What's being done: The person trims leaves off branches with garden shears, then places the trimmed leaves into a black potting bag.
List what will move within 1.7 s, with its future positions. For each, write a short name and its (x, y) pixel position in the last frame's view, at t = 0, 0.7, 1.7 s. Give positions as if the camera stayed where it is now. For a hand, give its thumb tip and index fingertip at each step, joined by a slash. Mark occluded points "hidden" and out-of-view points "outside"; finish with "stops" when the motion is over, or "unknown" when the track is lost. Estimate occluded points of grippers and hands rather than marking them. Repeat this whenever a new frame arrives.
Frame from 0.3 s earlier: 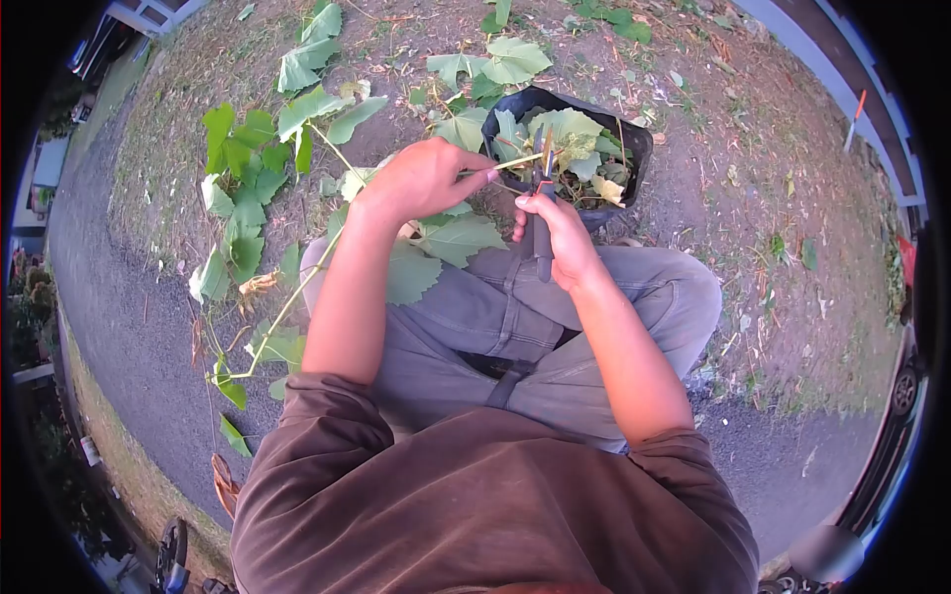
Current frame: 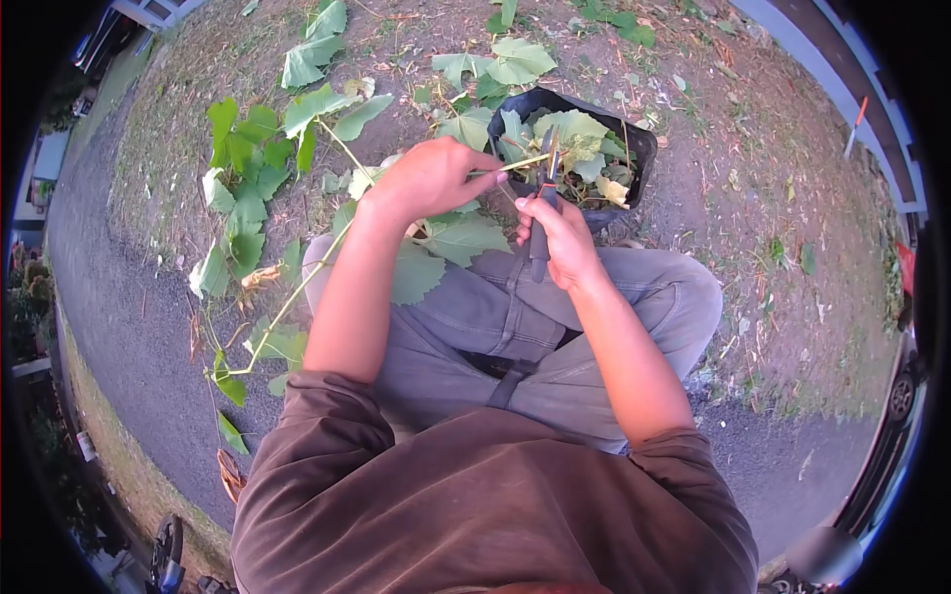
left hand: (498, 179)/(492, 173) (484, 167)/(498, 156) (490, 172)/(507, 160)

